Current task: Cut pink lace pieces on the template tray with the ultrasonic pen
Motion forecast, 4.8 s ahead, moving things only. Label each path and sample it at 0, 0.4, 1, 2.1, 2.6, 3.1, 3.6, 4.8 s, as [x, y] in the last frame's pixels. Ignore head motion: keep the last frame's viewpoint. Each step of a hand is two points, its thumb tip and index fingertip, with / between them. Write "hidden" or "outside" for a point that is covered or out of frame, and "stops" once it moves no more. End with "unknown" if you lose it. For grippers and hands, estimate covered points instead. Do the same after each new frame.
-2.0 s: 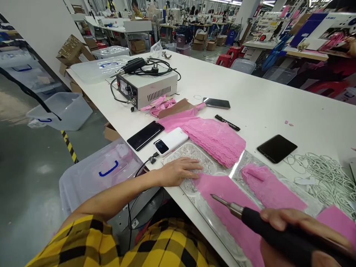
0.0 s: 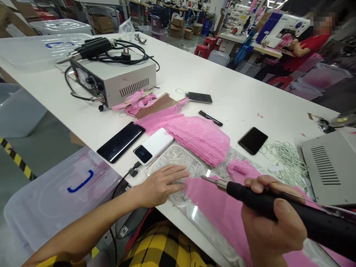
black ultrasonic cutting pen: [275, 207] [309, 215] [308, 213] outside outside outside outside outside
left hand: [169, 183]/[185, 187] [208, 204]/[217, 200] [219, 213]/[224, 199] [219, 208]/[224, 196] [216, 206]/[225, 197] [216, 210]/[228, 203] [207, 224]/[222, 225] [207, 226]/[220, 224]
right hand: [273, 201]/[271, 191] [295, 202]/[295, 194] [292, 200]/[293, 192] outside outside outside outside outside

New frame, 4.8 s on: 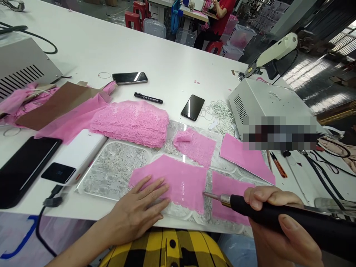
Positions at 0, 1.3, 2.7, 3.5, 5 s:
black ultrasonic cutting pen: [281, 215] [240, 178] [196, 165] [194, 166] [165, 180]
left hand: [159, 210]/[171, 201] [146, 205]/[153, 192] [137, 209]/[140, 191] [138, 212]/[139, 192] [133, 221]/[136, 200]
right hand: [285, 218]/[273, 204] [237, 175]/[234, 165] [189, 160]/[187, 155] [190, 160]/[188, 156] [158, 174]/[156, 169]

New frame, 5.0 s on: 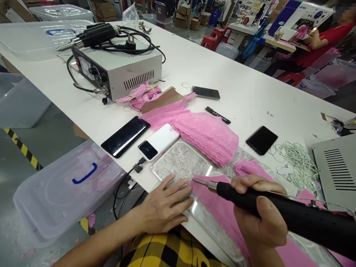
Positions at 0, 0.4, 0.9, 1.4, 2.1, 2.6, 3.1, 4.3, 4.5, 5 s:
black ultrasonic cutting pen: [270, 208] outside outside outside outside outside outside outside outside outside
left hand: [187, 218]/[193, 200] [189, 211]/[201, 205] outside/[280, 263] outside/[289, 256] outside/[285, 253] outside/[288, 254] outside outside outside outside/[297, 253]
right hand: [258, 196]/[255, 190] outside outside outside outside outside outside outside outside outside

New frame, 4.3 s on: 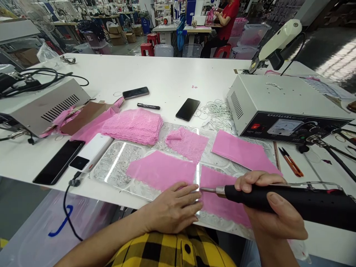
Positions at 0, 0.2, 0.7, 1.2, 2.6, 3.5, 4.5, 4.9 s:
black ultrasonic cutting pen: [278, 200] [284, 201] [316, 207] [312, 203] outside outside outside outside
left hand: [199, 218]/[204, 205] [199, 216]/[205, 203] [209, 201]/[211, 181] [208, 199]/[210, 180] [202, 193]/[211, 178] stops
right hand: [269, 193]/[259, 185] [277, 194]/[268, 185] [304, 199]/[299, 186] [301, 194]/[297, 185] outside outside outside outside

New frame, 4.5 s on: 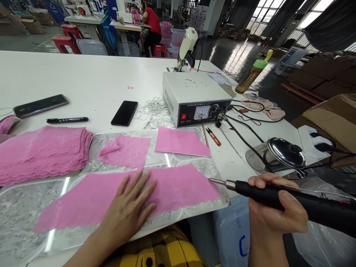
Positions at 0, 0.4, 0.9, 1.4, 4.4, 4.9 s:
black ultrasonic cutting pen: [284, 200] [283, 199] [297, 213] [298, 215] [238, 177] [238, 177]
tapered pink lace panel: [181, 186] [181, 186] [181, 186] [181, 186] [177, 194] [111, 202]
left hand: [152, 201]/[157, 182] [152, 201]/[157, 181] [152, 201]/[157, 181] [152, 201]/[157, 181] [195, 174]/[195, 173] [52, 206]/[59, 207]
right hand: [279, 196]/[275, 187] [274, 192]/[270, 185] [296, 208]/[288, 197] [305, 214]/[296, 201] unknown

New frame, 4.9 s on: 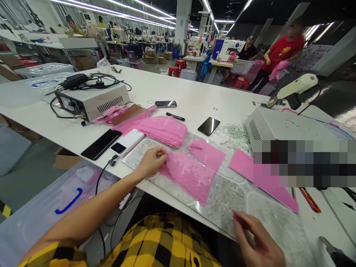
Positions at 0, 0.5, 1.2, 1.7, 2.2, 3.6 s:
tapered pink lace panel: [189, 175] [187, 173] [187, 176] [190, 179] [190, 122] hidden
left hand: [169, 155]/[169, 157] [158, 164]/[159, 165] [158, 162]/[158, 165] [159, 169]/[160, 170] [164, 110]/[164, 106] [185, 150]/[186, 152]

